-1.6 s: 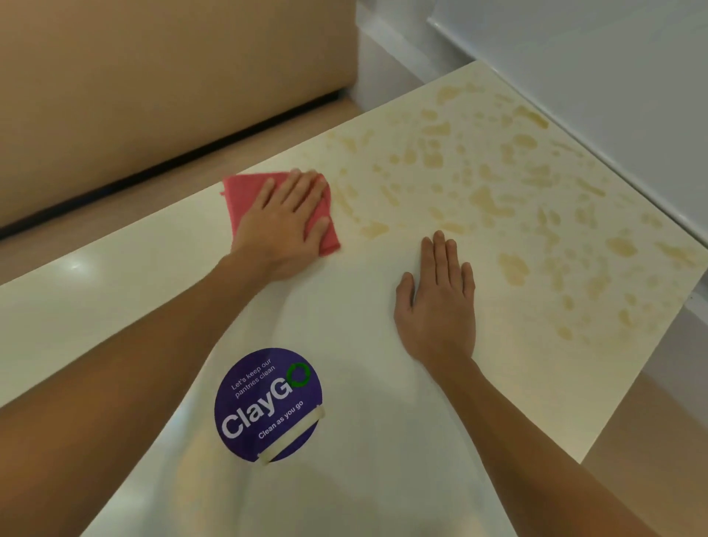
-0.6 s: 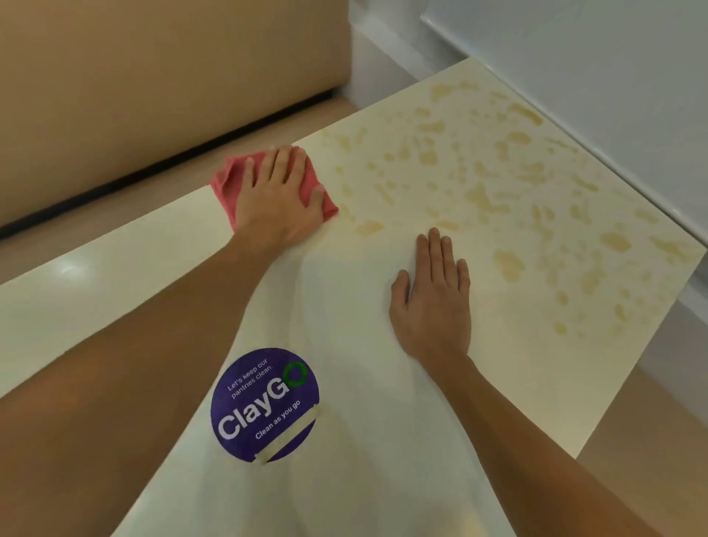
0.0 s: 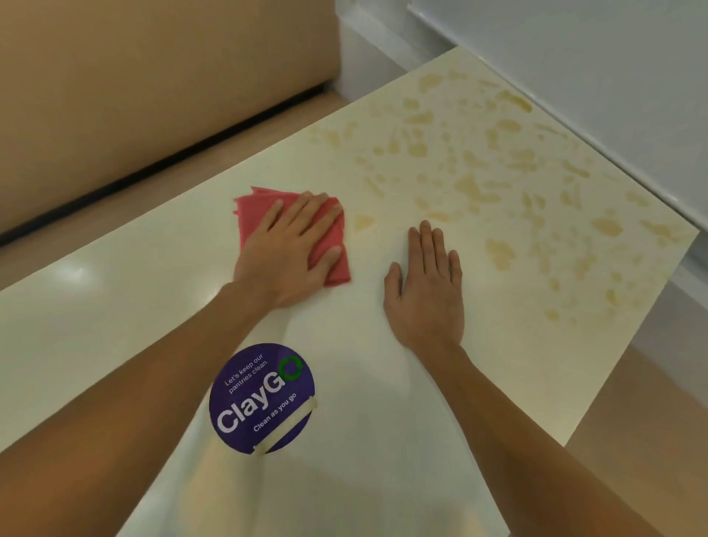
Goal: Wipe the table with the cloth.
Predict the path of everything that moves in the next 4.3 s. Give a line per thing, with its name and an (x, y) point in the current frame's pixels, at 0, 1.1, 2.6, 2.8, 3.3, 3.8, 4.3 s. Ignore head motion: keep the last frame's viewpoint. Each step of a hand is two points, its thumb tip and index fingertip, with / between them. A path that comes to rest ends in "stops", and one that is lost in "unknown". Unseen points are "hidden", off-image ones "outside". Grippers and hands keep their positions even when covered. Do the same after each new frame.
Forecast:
red cloth: (292, 238) (265, 200) (346, 217) (307, 196) (294, 178) (309, 183) (299, 190)
left hand: (336, 247)/(332, 205) (310, 202)/(299, 161) (389, 228)/(385, 188) (353, 197)/(342, 159) (341, 174)/(321, 138) (353, 186)/(344, 150) (343, 197)/(338, 158)
right hand: (398, 264)/(421, 229) (424, 252)/(440, 218) stops

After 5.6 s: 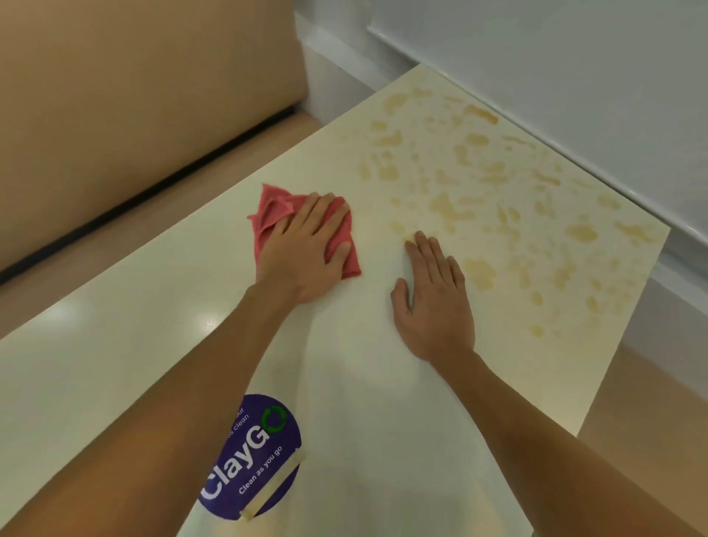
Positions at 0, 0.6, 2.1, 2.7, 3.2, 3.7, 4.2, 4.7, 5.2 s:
red cloth: (304, 235) (319, 194) (348, 222) (335, 194) (366, 198) (364, 230) (344, 252) (416, 348) (417, 351)
left hand: (345, 240)/(339, 201) (366, 187)/(353, 155) (392, 228)/(388, 192) (378, 190)/(365, 155) (411, 202)/(404, 168) (404, 241)/(405, 207) (384, 260)/(382, 219) (467, 361)/(448, 304) (315, 316)/(326, 287)
right hand: (404, 280)/(416, 240) (442, 268)/(453, 233) (443, 268)/(455, 232) (443, 269)/(454, 233) (444, 270)/(456, 234) (443, 268)/(454, 234) (457, 271)/(463, 237) (511, 316)/(519, 282) (389, 334)/(441, 304)

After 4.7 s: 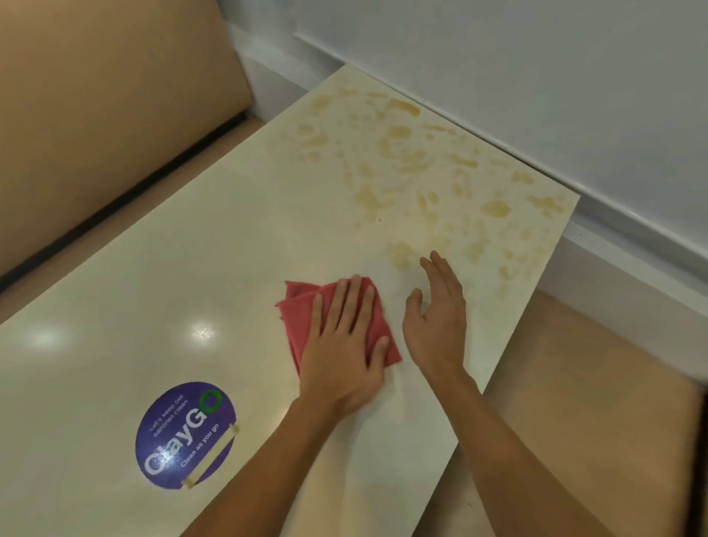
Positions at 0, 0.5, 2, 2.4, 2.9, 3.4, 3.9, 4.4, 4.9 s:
red cloth: (337, 327) (338, 330) (467, 345) (453, 358) (464, 344) (473, 335) (468, 340) (480, 319) (502, 287)
left hand: (383, 333)/(364, 285) (239, 308)/(248, 281) (338, 259)/(327, 229) stops
right hand: (420, 290)/(426, 259) (310, 317)/(357, 286) (454, 336)/(492, 306) (428, 346)/(468, 315) (448, 330)/(494, 309) (458, 326)/(499, 302) (446, 330)/(485, 301) (450, 307)/(482, 276) (493, 279)/(527, 260)

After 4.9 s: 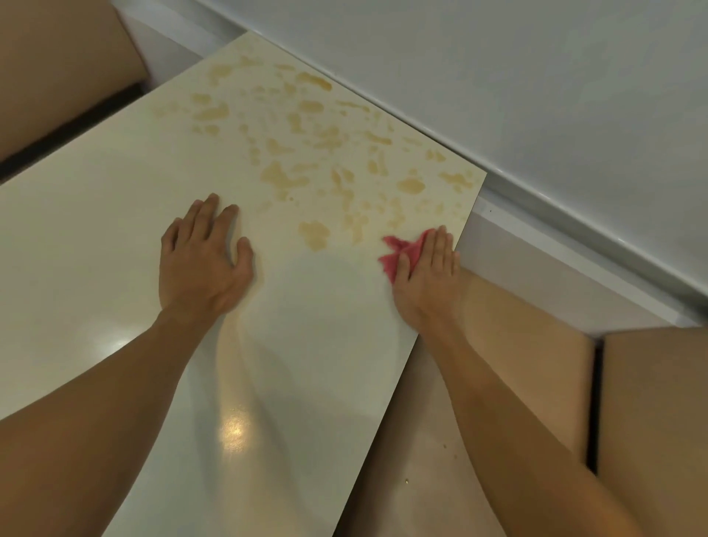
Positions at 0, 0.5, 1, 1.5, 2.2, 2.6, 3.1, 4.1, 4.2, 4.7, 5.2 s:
red cloth: (418, 261) (412, 253) (392, 273) (408, 279) (370, 271) (358, 264) (381, 275) (379, 240) (355, 259) (367, 274) (373, 256)
left hand: (242, 240)/(228, 207) (242, 241)/(229, 207) (242, 241)/(228, 207) (241, 239)/(228, 206) (239, 239)/(228, 206) (239, 239)/(228, 206) (238, 238)/(226, 205) (238, 240)/(227, 207) (237, 240)/(227, 207) (228, 240)/(228, 206) (226, 237)/(227, 205)
right hand: (408, 254)/(439, 234) (385, 234)/(418, 216) (362, 266)/(381, 231) (384, 269)/(409, 238) (336, 264)/(359, 227) (323, 262)/(343, 223) (348, 271)/(366, 232) (346, 223)/(373, 196) (324, 257)/(336, 219) (334, 274)/(347, 234) (340, 239)/(363, 209)

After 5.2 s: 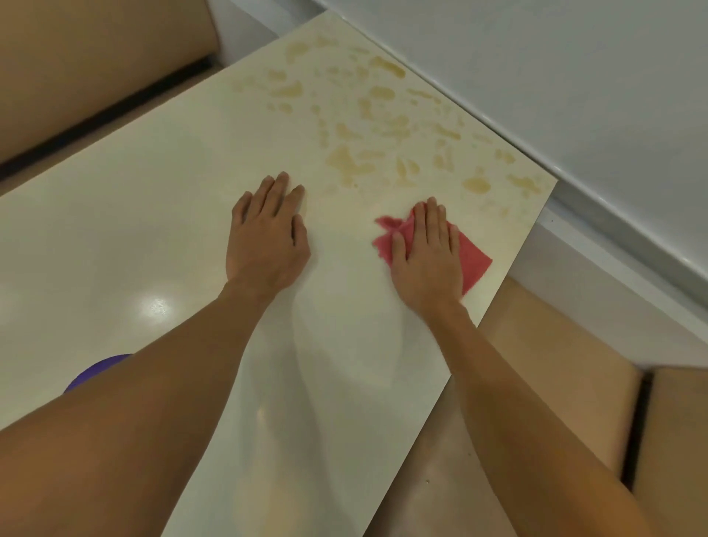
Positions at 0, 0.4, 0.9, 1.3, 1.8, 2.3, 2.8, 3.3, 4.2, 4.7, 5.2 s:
red cloth: (433, 254) (439, 251) (432, 225) (433, 214) (409, 214) (410, 230) (425, 226) (419, 201) (396, 190) (358, 219) (383, 231)
left hand: (293, 217)/(296, 186) (291, 216)/(294, 186) (284, 200)/(276, 175) (282, 198)/(273, 168) (282, 197)/(272, 168) (282, 196)/(272, 167) (280, 196)/(271, 166) (279, 197)/(271, 167) (272, 199)/(271, 168) (270, 201)/(270, 169) (267, 203)/(269, 170)
right hand: (402, 231)/(428, 204) (409, 233)/(432, 205) (400, 202)/(428, 179) (404, 189)/(432, 168) (376, 203)/(393, 172) (382, 226)/(391, 190) (395, 215)/(407, 183) (390, 179)/(413, 156) (360, 172)/(384, 147) (323, 219)/(338, 179) (347, 229)/(362, 188)

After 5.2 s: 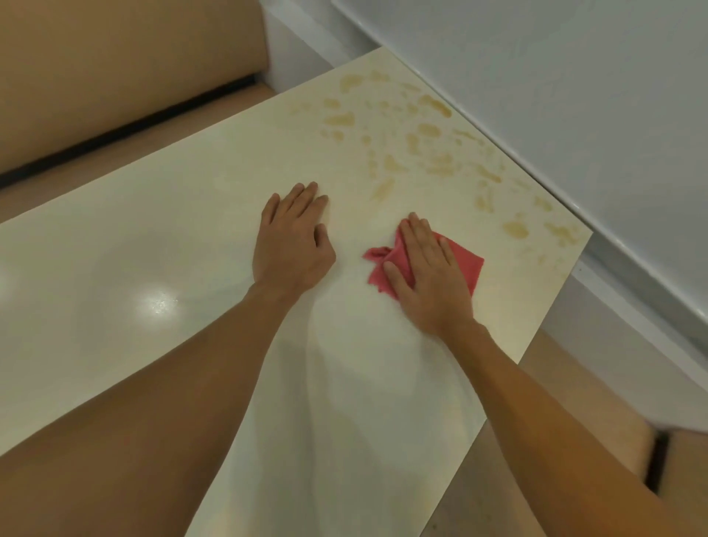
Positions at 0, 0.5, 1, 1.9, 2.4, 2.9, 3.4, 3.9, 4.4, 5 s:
red cloth: (426, 268) (447, 249) (435, 228) (370, 286) (293, 358) (343, 242) (344, 234) (316, 182) (278, 153) (305, 154)
left hand: (314, 227)/(319, 196) (312, 230)/(318, 198) (307, 232)/(317, 201) (191, 208)/(214, 186) (144, 222)/(168, 194) (208, 222)/(231, 196) (368, 217)/(324, 195) (340, 160)/(303, 136) (307, 131)/(270, 106) (342, 152)/(312, 116)
right hand: (390, 262)/(409, 223) (415, 224)/(442, 201) (401, 206)/(426, 182) (333, 304)/(326, 251) (254, 388)/(242, 327) (312, 220)/(326, 185) (412, 209)/(417, 179) (414, 196)/(412, 170) (411, 194)/(416, 167) (410, 194)/(415, 165)

